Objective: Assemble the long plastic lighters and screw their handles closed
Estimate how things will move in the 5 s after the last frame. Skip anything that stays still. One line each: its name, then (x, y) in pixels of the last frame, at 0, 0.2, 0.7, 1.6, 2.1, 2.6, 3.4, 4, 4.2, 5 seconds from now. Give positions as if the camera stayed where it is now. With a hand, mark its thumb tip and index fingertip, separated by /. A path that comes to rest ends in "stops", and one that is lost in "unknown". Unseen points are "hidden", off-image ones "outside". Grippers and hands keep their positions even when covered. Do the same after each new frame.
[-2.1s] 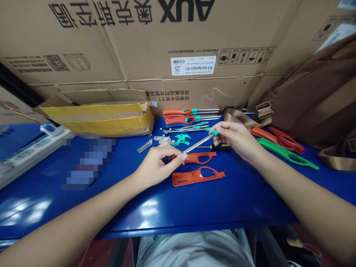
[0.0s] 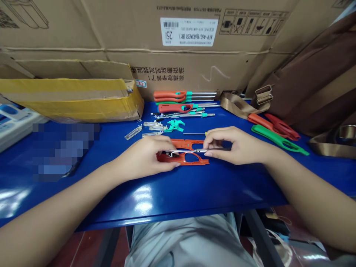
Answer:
metal lighter nozzle tube with wires: (200, 151) (202, 152) (203, 159) (206, 159) (206, 160) (207, 162) (206, 161) (207, 158) stops
left hand: (177, 163)/(177, 159) (176, 157)/(177, 158) (174, 154)/(179, 154) (179, 153)/(183, 153) (179, 156)/(183, 155) (177, 157)/(183, 155) (179, 157)/(183, 156) stops
right hand: (206, 156)/(207, 154) (207, 157)/(208, 155) (209, 163)/(210, 161) (212, 166)/(214, 163) (213, 164)/(215, 163) (213, 166)/(216, 165) (212, 164)/(218, 165) (214, 160)/(217, 162) (213, 158)/(213, 162) (214, 155)/(219, 159)

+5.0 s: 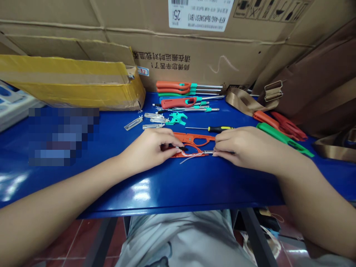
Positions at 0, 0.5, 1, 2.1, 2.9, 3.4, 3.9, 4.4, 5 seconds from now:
right hand: (216, 151)/(221, 156) (212, 155)/(215, 156) (199, 151)/(204, 154) (201, 152)/(198, 150) (197, 156)/(195, 157) (197, 156)/(193, 157) (196, 169)/(201, 165) (196, 156)/(193, 154) (196, 152)/(195, 155)

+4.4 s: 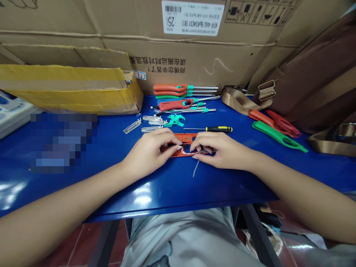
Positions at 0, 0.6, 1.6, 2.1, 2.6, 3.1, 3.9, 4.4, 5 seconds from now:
metal lighter nozzle tube with wires: (205, 153) (206, 152) hidden hidden hidden hidden hidden hidden (215, 156)
left hand: (180, 147)/(182, 147) (177, 147)/(182, 148) (181, 149)/(185, 149) (182, 149)/(186, 149) (182, 148)/(182, 146) (179, 148)/(181, 148) (179, 152)/(181, 153) (180, 154)/(182, 154) (177, 162)/(186, 154)
right hand: (195, 156)/(192, 155) (195, 152)/(193, 155) (189, 152)/(187, 150) (191, 152)/(189, 152) (193, 152)/(191, 154) (191, 151)/(190, 154) (190, 153)/(191, 155) (190, 153)/(190, 155) (179, 124)/(179, 120)

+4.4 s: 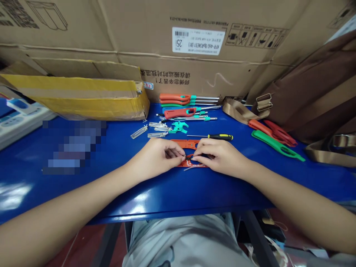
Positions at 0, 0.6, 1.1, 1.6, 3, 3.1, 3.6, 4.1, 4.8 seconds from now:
teal plastic trigger: (179, 125) (179, 125) (188, 126) (191, 136) (198, 159) (198, 160) (195, 160) (193, 160) (192, 159)
left hand: (185, 160)/(186, 160) (182, 167)/(189, 160) (183, 168)/(189, 161) (189, 159)/(190, 147) (184, 162)/(188, 159) stops
right hand: (194, 158)/(194, 160) (183, 131)/(183, 128) (193, 128)/(193, 128) (190, 137)/(190, 136) (211, 160)/(210, 169) (210, 161)/(210, 168) (206, 162)/(205, 169) stops

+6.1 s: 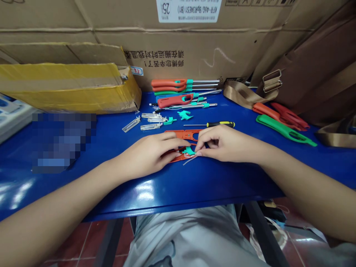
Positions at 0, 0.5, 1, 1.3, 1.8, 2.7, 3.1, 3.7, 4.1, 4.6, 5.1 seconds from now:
orange lighter handle half-shell: (180, 157) (180, 157) (181, 155) (180, 156) (180, 157) (181, 155) (181, 155) (182, 153) (178, 149) (180, 148) (184, 148)
clear plastic gas tank: (150, 127) (150, 127) (150, 127) (150, 127) (150, 127) (150, 127) (150, 127) (150, 127) (152, 128) (154, 129) (172, 142)
left hand: (179, 153)/(191, 147) (182, 156)/(184, 158) (177, 153)/(189, 151) (179, 158)/(190, 151) (178, 160)/(189, 154) (180, 160)/(193, 157) (180, 158)/(195, 158) (180, 158)/(193, 157) (165, 134)/(169, 132) (157, 131)/(156, 131) (178, 145)/(176, 145)
right hand: (197, 153)/(196, 156) (196, 154)/(195, 157) (195, 144)/(199, 148) (204, 152)/(197, 154) (198, 149)/(197, 151) (203, 153)/(197, 155) (203, 153)/(196, 155) (197, 151)/(192, 154) (199, 149)/(194, 151) (202, 149)/(197, 152) (197, 151)/(196, 148)

